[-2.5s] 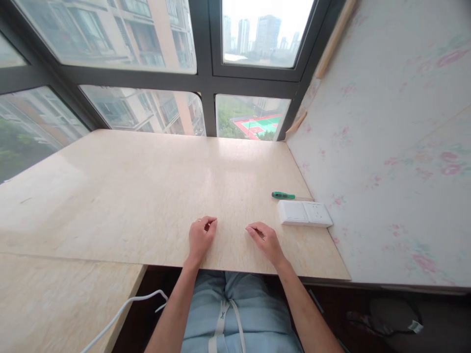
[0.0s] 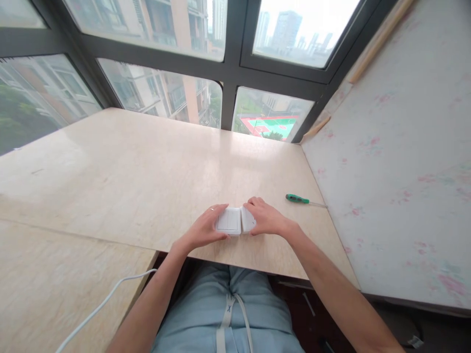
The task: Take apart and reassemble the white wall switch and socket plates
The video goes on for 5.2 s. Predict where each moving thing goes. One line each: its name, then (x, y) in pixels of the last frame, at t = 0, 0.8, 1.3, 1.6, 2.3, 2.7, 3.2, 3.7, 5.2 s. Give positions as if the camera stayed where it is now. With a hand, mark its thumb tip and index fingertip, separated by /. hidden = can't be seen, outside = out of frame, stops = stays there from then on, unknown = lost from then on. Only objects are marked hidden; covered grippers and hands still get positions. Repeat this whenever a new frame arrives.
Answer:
white switch cover frame: (230, 221) (175, 199) (171, 201) stops
wall socket plate: (249, 220) (252, 221) (259, 220) (271, 232) (272, 238) (269, 231) (269, 229) (271, 232) (272, 237)
white socket cover frame: (249, 220) (252, 220) (259, 220) (272, 231) (273, 239) (270, 232) (269, 229) (271, 233) (273, 238)
white socket back box: (247, 225) (248, 225) (250, 221) (261, 232) (266, 235) (264, 230) (264, 230) (264, 231) (265, 235)
left hand: (228, 236)/(230, 206) (182, 205)/(166, 192) (244, 235)/(225, 205) (271, 252)/(242, 213) (274, 251)/(258, 222) (276, 244)/(258, 220) (275, 242)/(259, 219) (274, 242)/(258, 219) (271, 230)/(260, 219)
right hand: (252, 232)/(246, 216) (254, 232)/(243, 208) (259, 234)/(249, 208) (274, 250)/(261, 211) (279, 254)/(258, 221) (278, 248)/(260, 218) (276, 245)/(261, 221) (278, 248)/(260, 220) (274, 232)/(261, 223)

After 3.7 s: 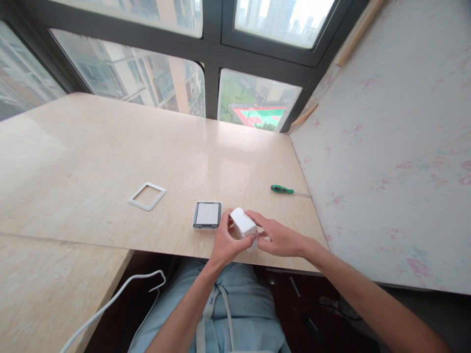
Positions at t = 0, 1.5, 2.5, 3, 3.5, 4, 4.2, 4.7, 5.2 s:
wall socket plate: (249, 226) (251, 231) (254, 229) (255, 229) (252, 229) (248, 240) (247, 240) (249, 224) (250, 225)
white socket cover frame: (250, 227) (252, 232) (270, 205) (266, 200) (211, 182) (173, 174) (168, 175) stops
white socket back box: (243, 225) (244, 229) (247, 233) (247, 235) (247, 236) (247, 233) stops
left hand: (254, 235)/(239, 212) (251, 223)/(241, 212) (255, 239)/(235, 206) (252, 249)/(245, 213) (248, 247)/(242, 213) (252, 248)/(250, 228) (249, 246)/(248, 225) (248, 241)/(235, 210) (246, 237)/(235, 209)
right hand: (257, 241)/(239, 213) (253, 225)/(242, 216) (280, 194)/(275, 197) (276, 194)/(276, 190) (206, 187)/(207, 175) (172, 185)/(168, 190) (170, 184)/(162, 186) (230, 199)/(227, 195) (250, 239)/(247, 213)

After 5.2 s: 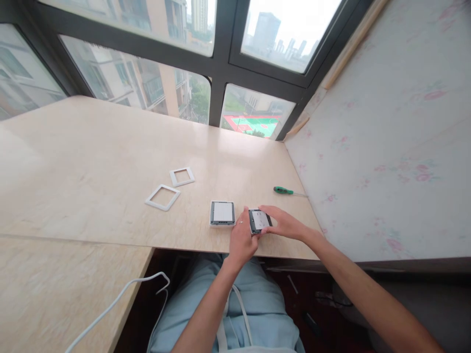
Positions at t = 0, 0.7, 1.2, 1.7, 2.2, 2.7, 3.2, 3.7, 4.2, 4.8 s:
green-handled screwdriver: (287, 191) (281, 191) (306, 181) (301, 208) (292, 208) (292, 209) (291, 200) (292, 201) (291, 208) (291, 208)
left hand: (257, 232)/(247, 207) (255, 235)/(250, 208) (262, 234)/(250, 207) (271, 232)/(251, 203) stops
right hand: (262, 232)/(257, 210) (276, 193)/(274, 187) (326, 170)/(317, 168) (325, 183)/(324, 203) (310, 184)/(311, 204) (307, 185)/(309, 205) (289, 187)/(297, 194) (287, 205)/(287, 194) (300, 213)/(287, 201) (305, 209)/(291, 203)

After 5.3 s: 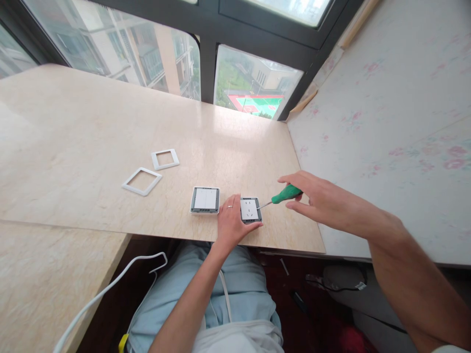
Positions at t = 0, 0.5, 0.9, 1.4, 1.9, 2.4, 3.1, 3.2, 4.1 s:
right hand: (283, 202)/(277, 184) (277, 200)/(273, 181) (280, 200)/(272, 180) (282, 196)/(277, 190) (282, 196)/(276, 185) (280, 195)/(279, 181) (282, 187)/(292, 188) (284, 194)/(283, 185) (280, 190)/(290, 190)

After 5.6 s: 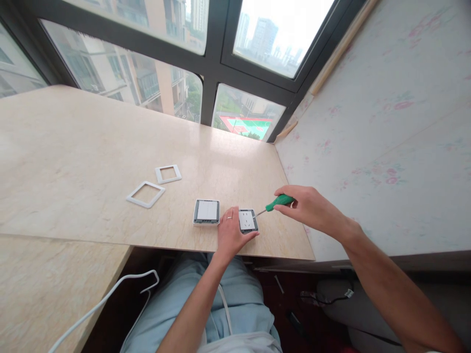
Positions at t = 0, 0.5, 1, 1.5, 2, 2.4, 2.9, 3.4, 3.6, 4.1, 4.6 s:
green-handled screwdriver: (275, 204) (260, 197) (257, 201) (257, 200) (257, 200) (254, 205) (254, 202) (255, 203) (256, 202) (257, 203) (256, 199)
right hand: (276, 204)/(275, 199) (258, 197)/(262, 188) (257, 201)/(259, 195) (253, 201)/(261, 199) (255, 201)/(255, 187) (258, 208)/(245, 198) (260, 205)/(249, 193) (257, 209)/(254, 192) (251, 199)/(262, 196) (253, 196)/(259, 186) (252, 198)/(255, 184)

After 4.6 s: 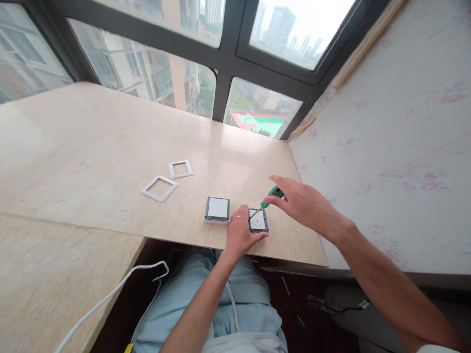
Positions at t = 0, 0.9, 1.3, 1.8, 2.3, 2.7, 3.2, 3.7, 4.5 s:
green-handled screwdriver: (269, 199) (267, 204) (270, 203) (269, 205) (280, 201) (298, 213) (289, 228) (283, 230) (288, 234)
left hand: (266, 234)/(249, 204) (266, 233)/(249, 204) (266, 234)/(249, 204) (266, 234)/(249, 204) (266, 234)/(249, 205) (268, 237)/(250, 209) (265, 237)/(253, 211) (265, 240)/(264, 215) (264, 240)/(264, 213)
right hand: (265, 198)/(268, 183) (271, 211)/(261, 194) (272, 197)/(272, 188) (270, 200)/(270, 191) (278, 199)/(278, 183) (310, 195)/(305, 195) (290, 205)/(287, 209) (284, 206)/(282, 210) (288, 209)/(284, 212)

